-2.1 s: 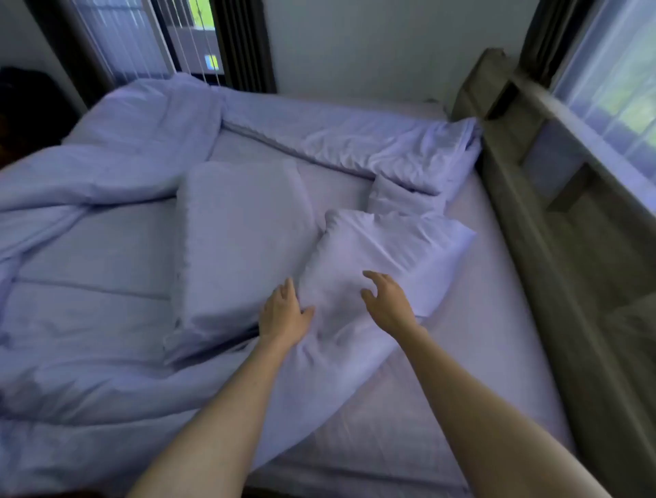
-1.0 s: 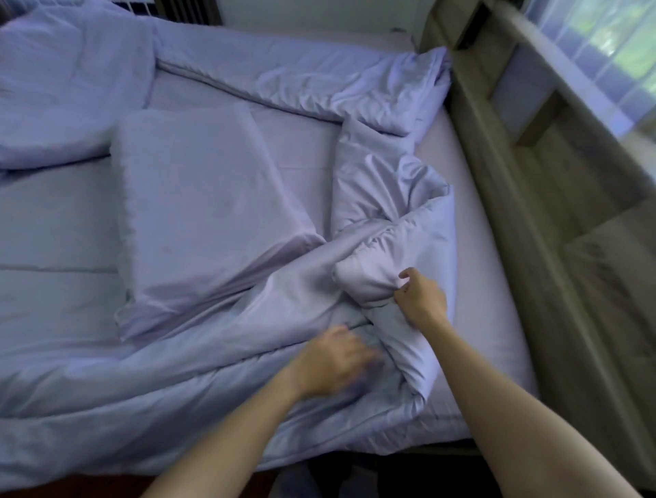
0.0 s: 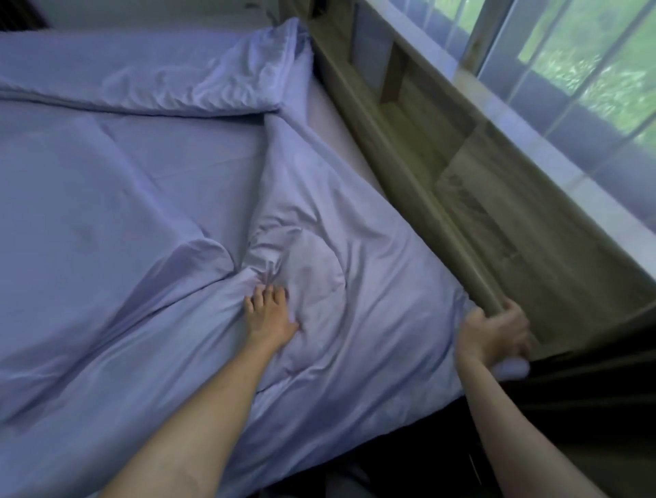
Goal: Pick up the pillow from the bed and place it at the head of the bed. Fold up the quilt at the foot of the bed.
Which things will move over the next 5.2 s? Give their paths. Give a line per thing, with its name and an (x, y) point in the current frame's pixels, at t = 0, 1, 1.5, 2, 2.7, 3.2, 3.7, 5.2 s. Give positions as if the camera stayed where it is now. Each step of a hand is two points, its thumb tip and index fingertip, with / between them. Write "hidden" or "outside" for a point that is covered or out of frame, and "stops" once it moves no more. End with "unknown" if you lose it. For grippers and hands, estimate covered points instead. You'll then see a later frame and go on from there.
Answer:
lavender quilt: (226, 298) (241, 234) outside outside outside outside outside outside
left hand: (299, 317)/(279, 285) (290, 294)/(270, 274) (269, 298)/(273, 291) outside unknown
right hand: (473, 310)/(484, 298) (465, 272)/(466, 274) (356, 255)/(343, 253) outside unknown

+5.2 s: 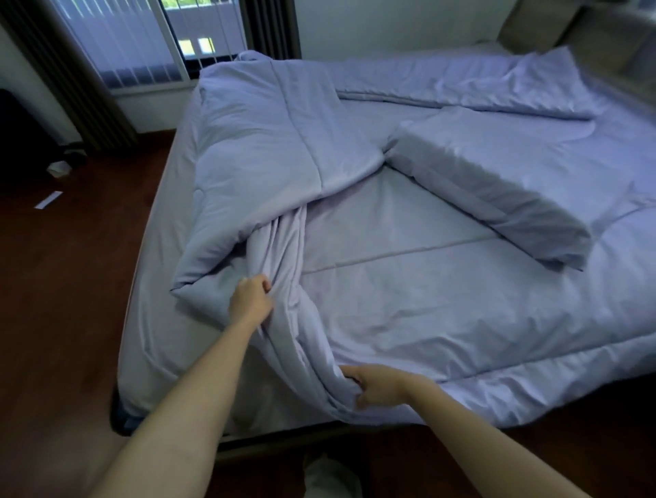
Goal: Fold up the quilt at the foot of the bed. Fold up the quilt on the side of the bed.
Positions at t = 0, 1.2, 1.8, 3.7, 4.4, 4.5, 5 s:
lavender quilt: (410, 231) (384, 253) (321, 244) (254, 257) (338, 202) stops
left hand: (255, 302)/(264, 297) (257, 278)/(271, 273) (44, 332)/(47, 314) outside outside outside outside
right hand: (357, 404)/(328, 372) (281, 350)/(290, 319) (261, 345)/(284, 322) (153, 384)/(177, 351) outside outside outside

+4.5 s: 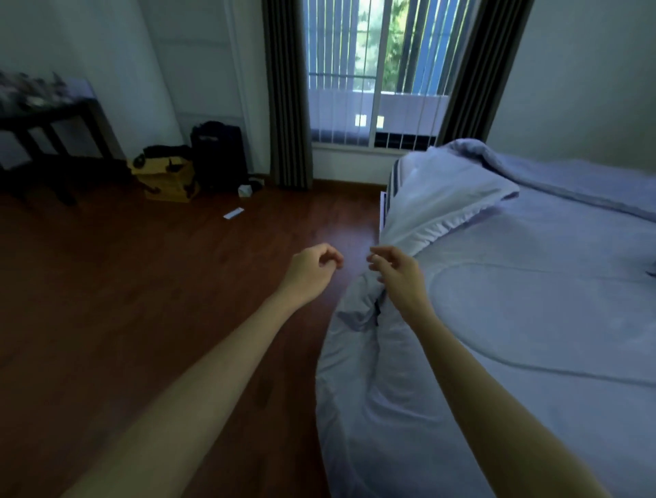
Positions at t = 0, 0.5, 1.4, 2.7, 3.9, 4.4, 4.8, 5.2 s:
lavender quilt: (533, 298) (533, 298) (533, 298) (585, 315) (530, 288) (514, 269) (535, 269) (553, 270)
left hand: (332, 262)/(342, 262) (257, 166)/(268, 166) (313, 92)/(319, 93) (442, 153)/(445, 156) (418, 146)/(419, 150) unknown
right hand: (375, 258)/(369, 253) (316, 185)/(310, 185) (344, 106)/(343, 102) (463, 193)/(473, 201) (380, 194)/(383, 199) (387, 181)/(394, 185) (378, 174)/(385, 179) (376, 148)/(380, 150)

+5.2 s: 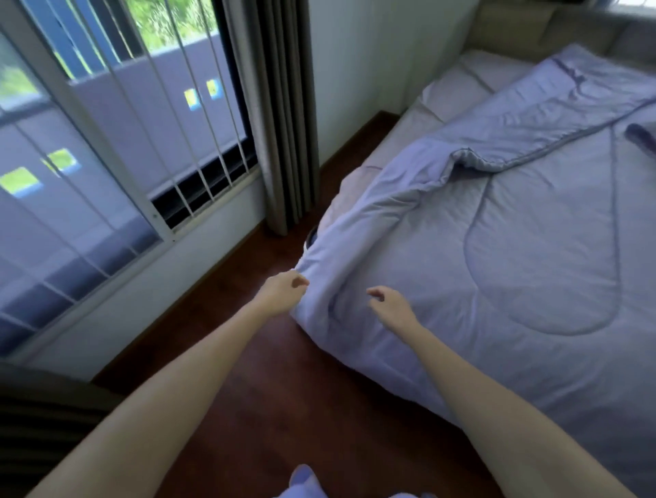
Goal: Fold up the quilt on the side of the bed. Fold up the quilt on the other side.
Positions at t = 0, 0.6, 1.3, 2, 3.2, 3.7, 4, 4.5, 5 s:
lavender quilt: (543, 257) (543, 257) (543, 257) (543, 257) (513, 132) (479, 114) (469, 110) (484, 102) (507, 112)
left hand: (306, 286)/(309, 286) (268, 157)/(268, 161) (244, 25)/(243, 23) (331, 22)/(325, 22) (427, 131)/(452, 127) unknown
right hand: (372, 302)/(368, 293) (321, 164)/(318, 162) (284, 31)/(286, 27) (370, 39)/(367, 31) (397, 150)/(407, 168) (331, 155)/(338, 166) (341, 161)/(346, 168) (392, 137)/(395, 141) unknown

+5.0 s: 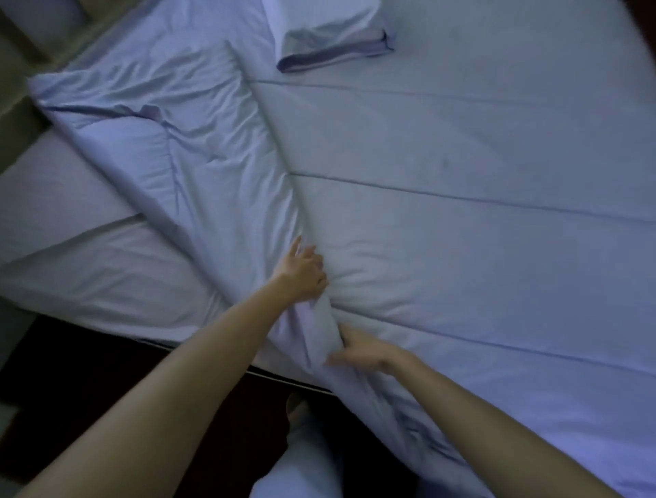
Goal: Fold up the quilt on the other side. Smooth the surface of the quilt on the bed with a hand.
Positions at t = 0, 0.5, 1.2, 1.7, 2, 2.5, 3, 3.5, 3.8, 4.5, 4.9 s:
lavender quilt: (400, 164) (341, 165) (246, 146) (252, 166) (180, 146) (113, 123) (113, 134) (48, 123) (360, 178) stops
left hand: (325, 277)/(320, 270) (164, 231)/(161, 219) (118, 290)/(126, 282) (140, 227)/(154, 220) outside outside (29, 237)/(38, 215) outside outside (20, 234)/(19, 222) outside

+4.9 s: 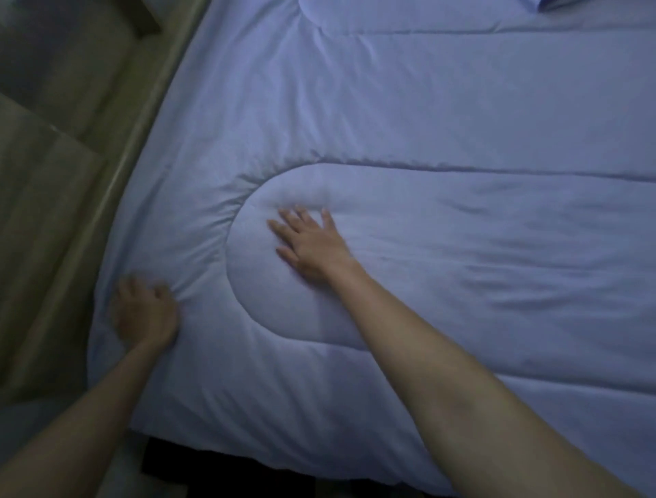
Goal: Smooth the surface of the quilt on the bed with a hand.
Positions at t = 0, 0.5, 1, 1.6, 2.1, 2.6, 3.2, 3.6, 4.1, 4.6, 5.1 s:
left hand: (166, 283)/(147, 282) (477, 292)/(479, 259) (245, 274)/(220, 254) (489, 304)/(472, 270) outside/(630, 276) (591, 247)/(560, 218) (580, 205)/(532, 184) outside outside outside outside
right hand: (288, 236)/(285, 209) outside (331, 355)/(341, 320) (648, 401)/(652, 364) outside outside outside outside outside outside outside

